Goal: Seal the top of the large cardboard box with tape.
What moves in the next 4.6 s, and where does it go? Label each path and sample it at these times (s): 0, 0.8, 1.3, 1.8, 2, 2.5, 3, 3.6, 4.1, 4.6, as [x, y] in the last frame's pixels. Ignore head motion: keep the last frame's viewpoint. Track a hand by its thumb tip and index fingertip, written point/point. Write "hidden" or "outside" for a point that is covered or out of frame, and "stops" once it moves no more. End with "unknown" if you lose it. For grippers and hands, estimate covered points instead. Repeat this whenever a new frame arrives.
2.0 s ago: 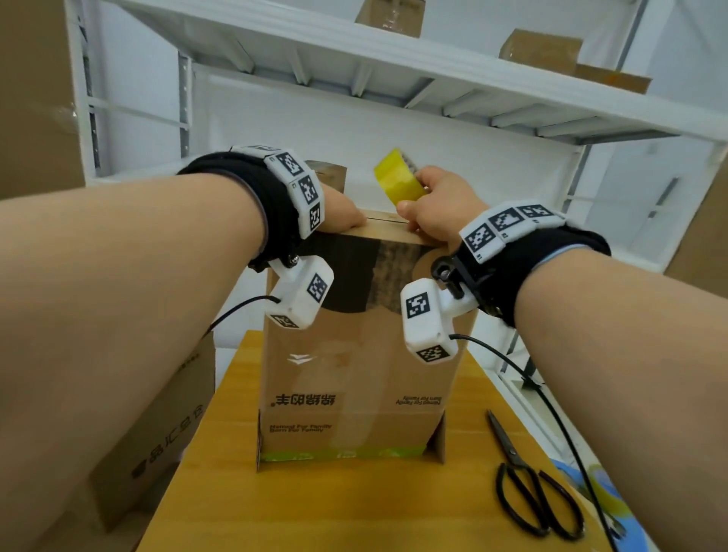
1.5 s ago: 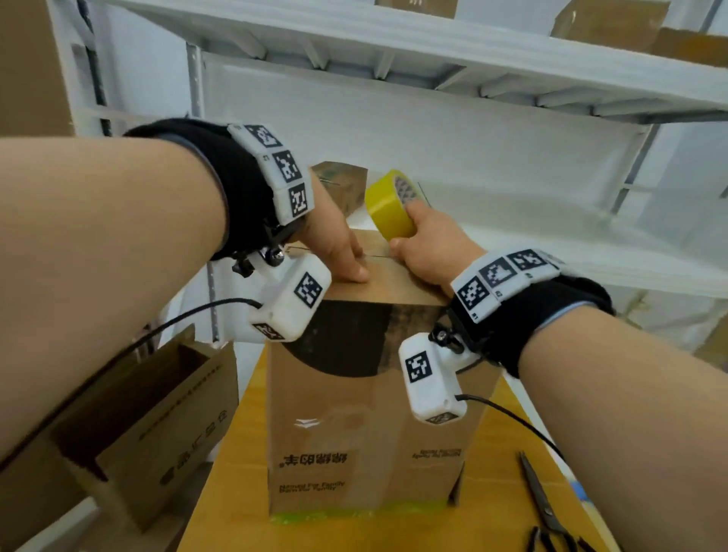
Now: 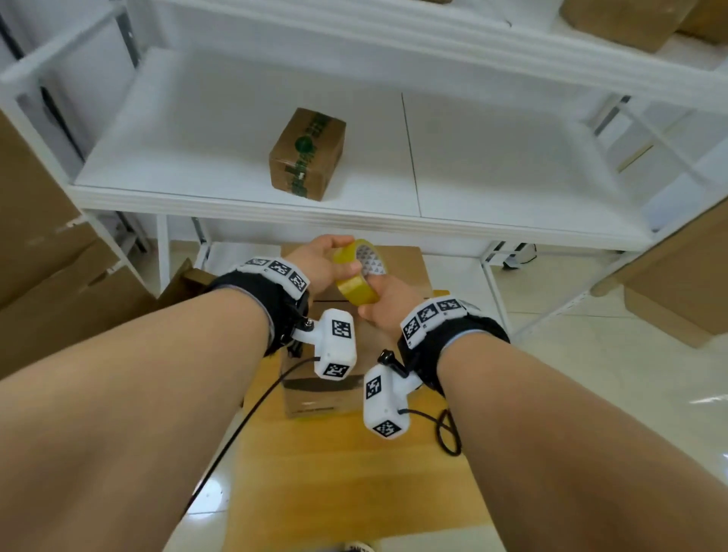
large cardboard box: [358, 330] [358, 330] [358, 330] [358, 330] [358, 330] [363, 318] [356, 309] stops
yellow tape roll: [361, 271] [356, 276] [346, 258] [339, 259] [337, 269] [365, 240] [350, 237] [339, 231] [343, 224] [357, 231]
left hand: [367, 271]/[358, 245] [333, 245]/[335, 252] [306, 229]/[310, 243] [288, 238]/[294, 252] [293, 256]/[301, 270] [337, 221]/[333, 242] [322, 215]/[325, 219] [307, 226]/[312, 224] [301, 225]/[305, 222] [309, 236]/[311, 233]
right hand: [359, 307]/[360, 288] [365, 306]/[359, 286] [351, 279]/[353, 271] [341, 286]/[341, 271] [350, 304]/[337, 285] [360, 263]/[358, 247] [354, 255]/[350, 241] [342, 257]/[348, 227] [353, 225]/[366, 214] [367, 229]/[373, 227]

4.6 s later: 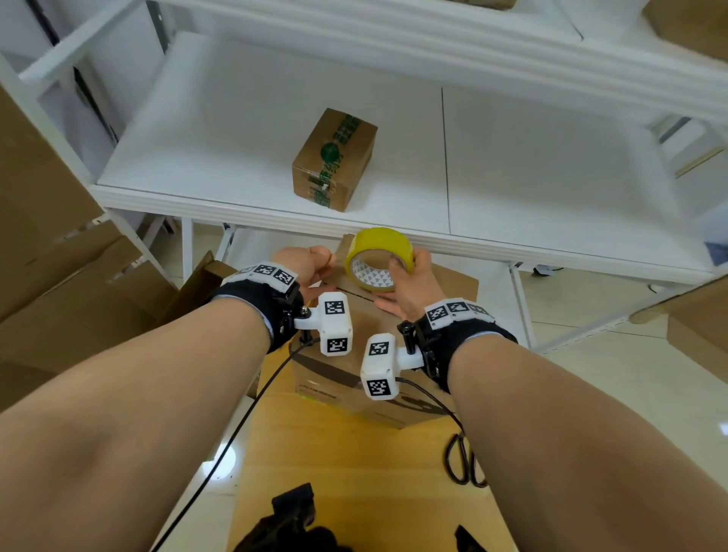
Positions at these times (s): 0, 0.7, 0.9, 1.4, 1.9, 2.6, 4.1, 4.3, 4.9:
yellow tape roll: [379, 258] [370, 266] [361, 262] [361, 267] [359, 264] [367, 268] [361, 268] stops
left hand: [328, 261]/[330, 260] [318, 269]/[318, 269] [309, 268]/[310, 267] [306, 271]/[308, 269] [299, 279]/[300, 277] [307, 283]/[309, 284] [317, 294]/[323, 293] [324, 299]/[310, 301] [339, 314]/[335, 273]
right hand: [390, 258]/[397, 255] [378, 269]/[382, 260] [366, 262]/[374, 251] [360, 280]/[369, 260] [368, 264]/[371, 264] [372, 273]/[375, 259] [369, 275]/[372, 265] stops

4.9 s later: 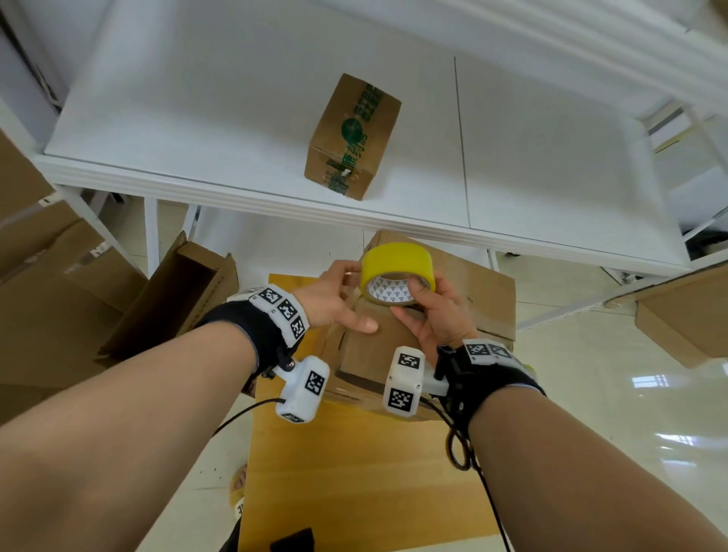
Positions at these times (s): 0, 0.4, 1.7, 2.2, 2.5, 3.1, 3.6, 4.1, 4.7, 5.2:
large cardboard box: [398, 328] [384, 318] [381, 322] [387, 327] [381, 327] [389, 330] [361, 322] [363, 321] [367, 321] [360, 320]
yellow tape roll: [397, 273] [363, 259] [387, 269] [412, 290] [411, 290] [404, 286] [364, 276] [371, 276] [375, 277] [388, 281]
left hand: [376, 326]/[362, 274] [355, 315]/[354, 258] [343, 300]/[358, 256] [345, 298]/[367, 253] [347, 299]/[367, 251] [379, 336]/[368, 253] [353, 327]/[334, 245] [363, 327]/[330, 240] [386, 331]/[351, 248] [381, 328]/[344, 245]
right hand: [406, 282]/[408, 269] [373, 266]/[380, 255] [388, 294]/[398, 266] [414, 319]/[416, 283] [406, 318]/[411, 281] [407, 313]/[417, 282] [371, 307]/[382, 270] [387, 301]/[390, 272] [389, 311]/[392, 277] [406, 302]/[403, 269]

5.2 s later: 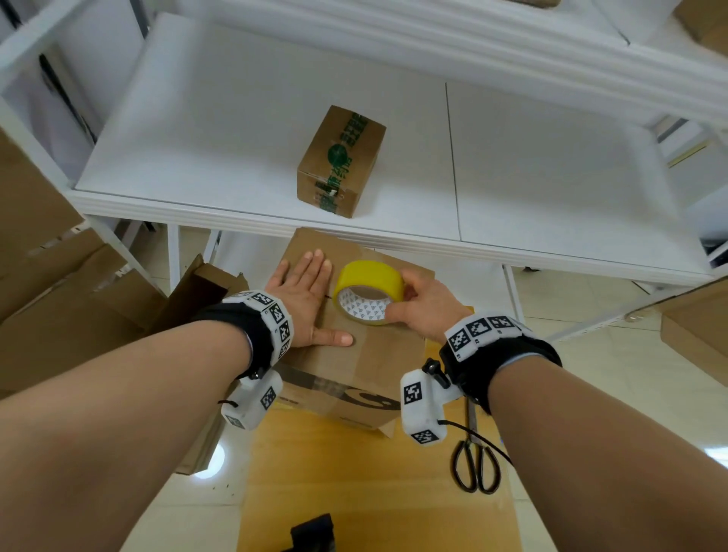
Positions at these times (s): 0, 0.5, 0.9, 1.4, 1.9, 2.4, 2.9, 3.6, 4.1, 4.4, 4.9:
large cardboard box: [345, 330] [340, 334] [339, 333] [323, 333] [320, 331] [317, 330] [319, 331] [311, 330] [307, 326] stops
yellow tape roll: [367, 291] [369, 294] [395, 300] [362, 298] [382, 307] [376, 301] [398, 306] [390, 303] [397, 302] [400, 296] [403, 304]
left hand: [357, 336]/[328, 259] [372, 347]/[353, 275] [371, 343]/[341, 267] [367, 345]/[337, 272] [370, 340]/[338, 268] [385, 343]/[354, 277] [386, 343]/[353, 274] [396, 343]/[358, 275] [390, 337]/[353, 270] [390, 328]/[353, 262] [389, 328]/[351, 270]
right hand: [385, 312]/[383, 280] [377, 322]/[383, 293] [407, 319]/[407, 293] [368, 325]/[377, 294] [399, 333]/[389, 300] [380, 328]/[389, 302] [410, 318]/[416, 310] [402, 317]/[409, 300] [406, 318]/[412, 295] [409, 313]/[415, 290] [410, 307]/[410, 302]

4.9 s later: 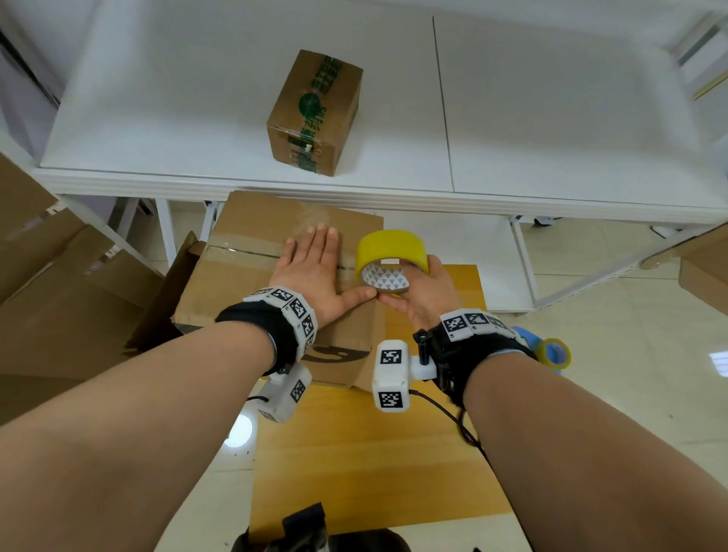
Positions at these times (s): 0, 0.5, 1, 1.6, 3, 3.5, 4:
large cardboard box: [284, 288] [285, 288] [286, 289] [292, 290] [307, 297] [352, 291] [347, 294]
yellow tape roll: [391, 261] [411, 272] [410, 277] [414, 298] [404, 317] [413, 354] [397, 372]
left hand: [374, 286]/[333, 229] [374, 288]/[331, 229] [372, 287]/[332, 231] [395, 305]/[386, 256] [236, 251]/[215, 256] [288, 219]/[279, 224] [304, 216]/[283, 193]
right hand: [398, 263]/[399, 259] [413, 276]/[419, 266] [408, 288]/[415, 272] [424, 296]/[427, 300] [389, 309]/[386, 289] [407, 345]/[417, 345] [385, 345]/[410, 358]

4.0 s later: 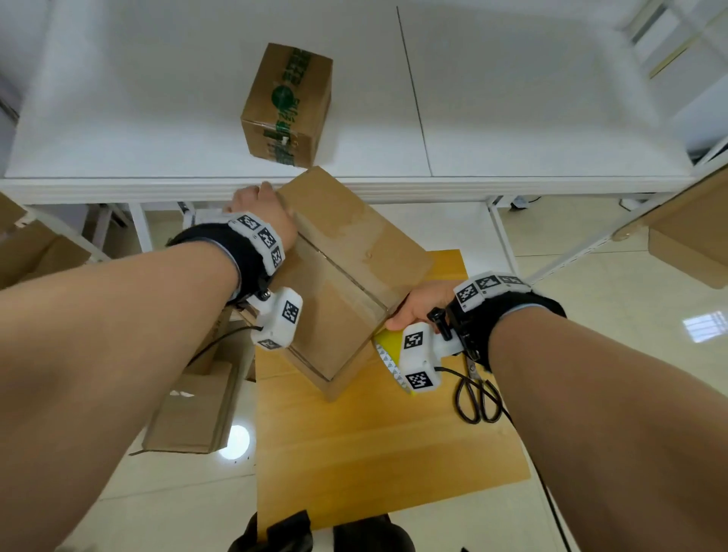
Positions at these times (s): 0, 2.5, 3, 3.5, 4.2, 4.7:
large cardboard box: [336, 282] [297, 279] stops
yellow tape roll: [391, 355] [375, 338] [375, 338] [379, 339] [401, 356] [393, 364]
black scissors: [477, 390] [541, 387] [596, 388] [492, 381] [459, 361] [510, 345]
right hand: [378, 327]/[403, 338] [496, 381]/[511, 383] [480, 350]/[489, 335] [406, 346]/[420, 329] [406, 345]/[418, 328] [457, 330]/[467, 312]

